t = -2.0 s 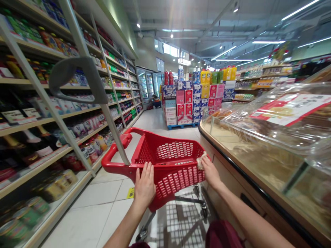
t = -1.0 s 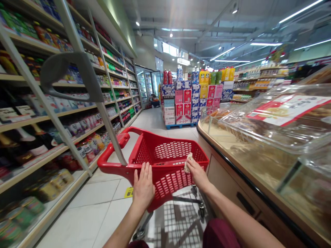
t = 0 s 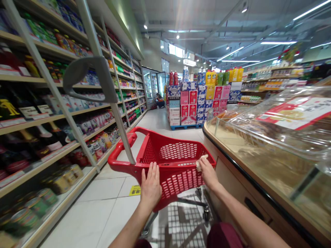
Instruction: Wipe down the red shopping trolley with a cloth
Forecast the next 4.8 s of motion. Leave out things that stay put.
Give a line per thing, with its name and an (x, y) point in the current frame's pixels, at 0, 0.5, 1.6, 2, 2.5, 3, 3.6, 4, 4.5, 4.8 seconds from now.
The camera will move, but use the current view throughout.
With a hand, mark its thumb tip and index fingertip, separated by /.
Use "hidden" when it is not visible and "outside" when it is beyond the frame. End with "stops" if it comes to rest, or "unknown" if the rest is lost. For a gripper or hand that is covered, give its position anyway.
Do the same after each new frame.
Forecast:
small white cloth: (200, 164) (182, 166) (111, 118) (114, 139) (131, 160) (137, 179) (159, 184) (160, 185) (166, 175) (174, 173)
left hand: (157, 183)/(157, 166) (158, 184)/(158, 166) (122, 178)/(126, 161) (119, 180)/(124, 162) (119, 180)/(124, 162) (120, 180)/(124, 162) (136, 184)/(135, 170) (166, 195)/(170, 193) (147, 174)/(152, 160) (156, 175)/(159, 161)
right hand: (197, 167)/(190, 161) (188, 170)/(180, 163) (123, 135)/(110, 126) (127, 154)/(116, 150) (137, 179)/(131, 173) (142, 191)/(135, 187) (161, 190)/(155, 184) (164, 199)/(158, 185) (166, 181)/(161, 176) (177, 176)/(170, 172)

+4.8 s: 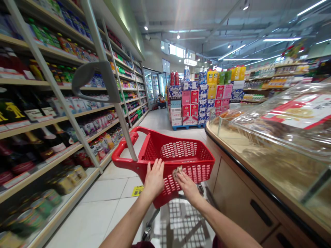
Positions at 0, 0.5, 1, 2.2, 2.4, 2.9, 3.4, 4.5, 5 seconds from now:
small white cloth: (177, 173) (192, 170) (197, 165) (216, 169) (219, 168) (202, 167) (193, 178) (170, 179) (143, 175)
left hand: (158, 176)/(162, 161) (167, 176)/(170, 163) (173, 177)/(174, 164) (173, 181)/(175, 165) (173, 182)/(175, 166) (174, 182)/(175, 167) (168, 181)/(169, 165) (154, 184)/(158, 168) (124, 178)/(124, 162)
right hand: (179, 177)/(173, 172) (195, 178)/(189, 172) (200, 175)/(195, 169) (218, 175)/(212, 167) (218, 176)/(212, 168) (207, 180)/(200, 171) (196, 184)/(188, 178) (171, 186)/(164, 180) (149, 183)/(141, 177)

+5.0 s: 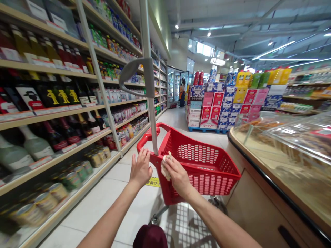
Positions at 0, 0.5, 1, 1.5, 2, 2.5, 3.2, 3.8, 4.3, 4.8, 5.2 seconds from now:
small white cloth: (165, 167) (159, 168) (189, 163) (211, 166) (194, 170) (239, 175) (239, 178) (218, 175) (240, 177) (218, 174) (218, 175)
left hand: (149, 166)/(151, 153) (147, 167)/(151, 154) (162, 169)/(166, 155) (176, 174)/(181, 161) (184, 177)/(187, 164) (185, 178)/(187, 165) (186, 180)/(189, 166) stops
right hand: (170, 176)/(164, 169) (161, 175)/(154, 169) (193, 167)/(187, 161) (209, 172)/(203, 168) (197, 171)/(194, 161) (230, 177)/(224, 168) (234, 181)/(228, 171) (231, 182)/(223, 170) (237, 182)/(229, 170) (230, 182)/(222, 171) (230, 183)/(223, 172)

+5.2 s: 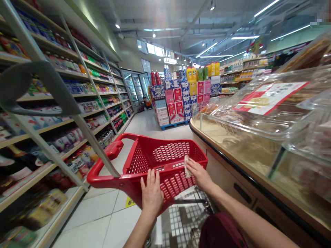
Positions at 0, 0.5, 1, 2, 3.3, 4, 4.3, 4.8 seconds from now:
small white cloth: (187, 167) (203, 161) (187, 166) (190, 166) (192, 166) (150, 177) (122, 183) (96, 172)
left hand: (158, 189)/(158, 172) (159, 190)/(159, 172) (159, 190)/(158, 172) (160, 190)/(159, 173) (162, 193)/(161, 174) (112, 187)/(113, 174) (114, 189)/(117, 175) (109, 193)/(118, 175)
right hand: (197, 169)/(189, 162) (200, 168)/(194, 160) (198, 169)/(190, 162) (197, 170)/(189, 163) (193, 172)/(184, 163) (158, 179)/(148, 171) (127, 188)/(118, 181) (103, 174)/(91, 173)

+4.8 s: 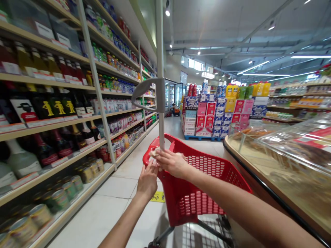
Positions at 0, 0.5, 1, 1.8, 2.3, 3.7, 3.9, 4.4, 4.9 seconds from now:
small white cloth: (154, 155) (159, 156) (167, 197) (180, 197) (193, 177) (233, 193) (235, 201) (250, 199) (243, 187)
left hand: (153, 176)/(160, 165) (153, 176)/(160, 165) (154, 178)/(161, 165) (157, 179)/(161, 163) (181, 191)/(186, 175) (202, 198)/(207, 184) (206, 199)/(210, 185) (214, 203)/(218, 189) (209, 202)/(213, 188)
right hand: (159, 159)/(151, 155) (166, 158)/(157, 155) (168, 202)/(162, 196) (182, 200)/(176, 194) (198, 196)/(191, 187) (237, 205)/(229, 192) (240, 207)/(230, 195) (253, 207)/(245, 193) (249, 203)/(243, 189)

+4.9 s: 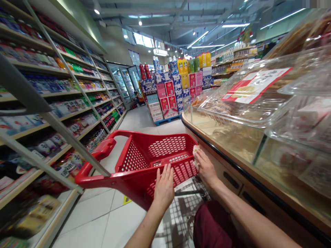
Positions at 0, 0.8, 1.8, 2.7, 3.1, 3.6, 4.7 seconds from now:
small white cloth: (196, 156) (168, 170) (134, 180) (108, 189) (140, 172) (171, 163) (197, 150)
left hand: (170, 184)/(173, 169) (153, 191)/(154, 174) (126, 209)/(128, 188) (102, 213)/(104, 190) (117, 195)/(117, 175) (131, 187)/(133, 170) (135, 186)/(134, 169)
right hand: (202, 166)/(196, 157) (173, 179)/(165, 174) (142, 189)/(133, 183) (111, 195)/(101, 189) (148, 171)/(141, 166) (176, 166)/(168, 161) (195, 155)/(189, 150)

